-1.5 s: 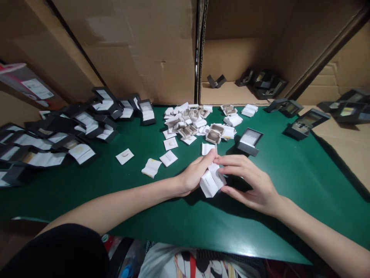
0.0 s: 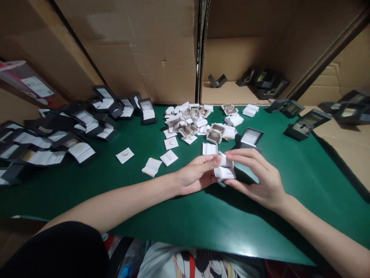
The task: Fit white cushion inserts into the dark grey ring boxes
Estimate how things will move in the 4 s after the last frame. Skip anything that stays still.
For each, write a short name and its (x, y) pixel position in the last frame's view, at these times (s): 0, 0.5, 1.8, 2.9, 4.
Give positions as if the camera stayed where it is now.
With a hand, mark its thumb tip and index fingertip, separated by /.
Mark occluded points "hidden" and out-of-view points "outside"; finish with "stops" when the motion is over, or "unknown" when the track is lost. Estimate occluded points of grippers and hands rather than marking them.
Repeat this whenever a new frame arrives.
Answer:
white cushion insert: (224, 166) (226, 166) (253, 143) (233, 191) (229, 165)
dark grey ring box: (250, 141) (250, 141) (250, 141) (230, 161) (228, 159)
left hand: (222, 156)/(230, 161) (224, 156)/(233, 160) (232, 176)/(237, 176) (225, 186)/(226, 146) (223, 178)/(222, 143)
right hand: (226, 179)/(229, 159) (230, 175)/(227, 157) (252, 153)/(255, 140) (238, 198)/(227, 181) (237, 166)/(231, 161)

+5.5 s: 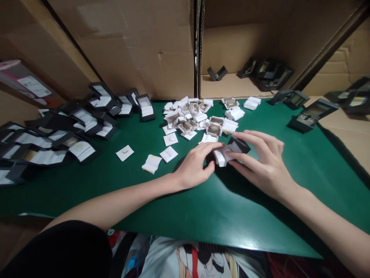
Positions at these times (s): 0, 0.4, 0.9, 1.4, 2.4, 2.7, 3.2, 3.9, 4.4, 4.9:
dark grey ring box: (231, 151) (231, 152) (233, 154) (233, 152) (233, 152) (231, 152) (226, 145) (224, 144) (228, 144) (229, 143)
left hand: (213, 161)/(224, 146) (224, 165)/(221, 155) (223, 166)/(222, 159) (224, 166)/(219, 164) (220, 167)/(225, 162) (222, 168)/(222, 163) (220, 163)/(224, 154) (219, 158)/(218, 154) (218, 155)/(212, 152) (220, 155)/(218, 157)
right hand: (236, 159)/(231, 156) (235, 161)/(235, 159) (239, 163)/(240, 162) (238, 161)/(239, 161) (237, 161)/(233, 161) (237, 161)/(231, 162) (232, 160)/(230, 156) (232, 160)/(229, 158) (231, 160)/(232, 161) (230, 160)/(231, 162)

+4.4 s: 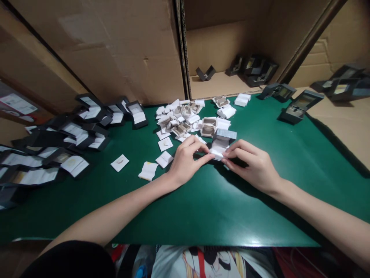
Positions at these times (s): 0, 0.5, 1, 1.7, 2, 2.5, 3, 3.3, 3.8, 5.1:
white cushion insert: (218, 151) (219, 150) (218, 150) (218, 151) (220, 147) (222, 151) (222, 150) (223, 150) (222, 151) (218, 162)
dark grey ring box: (222, 144) (223, 143) (221, 142) (222, 141) (223, 139) (226, 144) (227, 144) (228, 145) (226, 145) (223, 154)
left hand: (214, 156)/(207, 154) (216, 156)/(213, 157) (211, 160)/(208, 159) (212, 158)/(211, 156) (212, 162)/(217, 154) (221, 148)/(220, 139) (222, 143)/(222, 143) (222, 144)/(220, 148) (220, 145)/(221, 145) (222, 157)/(224, 157)
right hand: (227, 160)/(227, 161) (226, 160)/(227, 162) (226, 160)/(227, 162) (227, 160)/(225, 161) (231, 156)/(227, 155) (233, 151)/(228, 138) (234, 152)/(229, 143) (233, 152)/(229, 143) (233, 153)/(229, 142) (235, 156)/(226, 146)

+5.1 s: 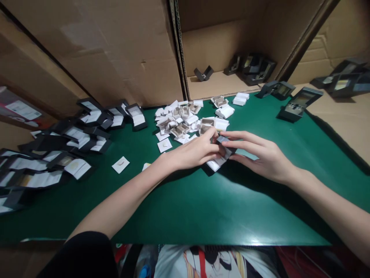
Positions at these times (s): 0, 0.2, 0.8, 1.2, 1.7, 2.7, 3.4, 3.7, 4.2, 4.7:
white cushion insert: (217, 162) (216, 163) (223, 161) (220, 156) (224, 160) (224, 158) (226, 160) (223, 145) (218, 149) (218, 154)
dark grey ring box: (221, 154) (220, 155) (222, 150) (219, 146) (223, 150) (229, 149) (229, 150) (229, 138) (218, 141) (219, 146)
left hand: (221, 157)/(223, 157) (221, 157)/(223, 159) (223, 153)/(232, 152) (222, 145)/(228, 143) (224, 151)/(232, 152) (225, 144)/(226, 141) (228, 149)/(228, 145) (235, 164)/(219, 128) (226, 161)/(212, 124) (229, 166)/(218, 135)
right hand: (234, 156)/(223, 146) (233, 157)/(222, 148) (235, 152)/(224, 144) (226, 149)/(223, 142) (224, 151)/(226, 145) (228, 147)/(230, 145) (227, 149)/(228, 144) (232, 142)/(229, 142) (238, 148)/(228, 143) (231, 159)/(222, 161)

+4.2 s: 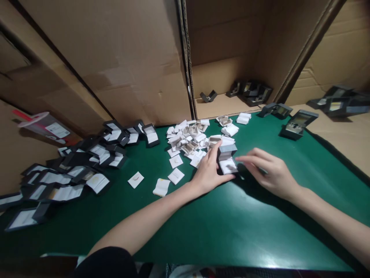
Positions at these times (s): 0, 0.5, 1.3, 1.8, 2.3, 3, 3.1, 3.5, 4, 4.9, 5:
white cushion insert: (228, 165) (229, 170) (144, 148) (142, 150) (140, 153) stops
dark grey ring box: (228, 158) (229, 163) (146, 143) (144, 146) (142, 150) stops
dark grey ring box: (298, 125) (298, 125) (298, 125) (298, 125) (286, 125) (249, 144) (249, 144) (250, 145) (260, 150) (252, 155) (254, 153)
white folded lining insert: (200, 156) (200, 156) (200, 156) (200, 156) (203, 160) (206, 165) (206, 166) (202, 168) (202, 170) (210, 167) (221, 167)
white square ring pad: (195, 161) (195, 161) (195, 161) (195, 161) (197, 166) (200, 174) (200, 175) (201, 178) (192, 183) stops
left hand: (237, 177)/(221, 141) (240, 181)/(227, 151) (147, 159)/(143, 136) (164, 142)/(166, 131) (204, 167)/(208, 163) (206, 163)/(211, 162) (204, 162)/(208, 159) (198, 166)/(202, 164) (201, 162)/(203, 165) (210, 161)/(219, 146) (218, 162)/(225, 146)
right hand: (247, 164)/(237, 160) (241, 175)/(233, 176) (246, 164)/(239, 167) (261, 145)/(256, 143) (268, 141)/(269, 134) (264, 153)/(257, 157) (264, 153)/(258, 158) (263, 154)/(257, 159) (255, 165)/(249, 170) (251, 175)/(241, 180) (249, 176)/(237, 178)

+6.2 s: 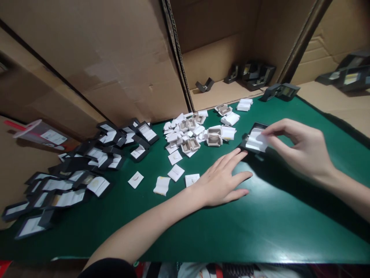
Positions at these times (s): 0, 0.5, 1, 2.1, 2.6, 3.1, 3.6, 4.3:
dark grey ring box: (256, 141) (237, 160) (241, 160) (239, 161) (238, 161) (237, 159) (237, 159) (240, 151)
white folded lining insert: (257, 141) (252, 170) (244, 157) (240, 163) (238, 163) (237, 161) (237, 161) (238, 152)
left hand: (249, 195)/(251, 175) (249, 183)/(231, 141) (248, 180)/(233, 143) (248, 183)/(237, 144) (248, 181)/(237, 144) (247, 179)/(236, 144) (246, 179)/(236, 143) (210, 174)/(210, 159)
right hand: (267, 138)/(265, 138) (251, 163)/(249, 167) (251, 156)/(249, 156) (249, 163)/(246, 162) (247, 171)/(243, 168) (245, 177)/(240, 168) (248, 172)/(238, 170) (248, 168)/(247, 168)

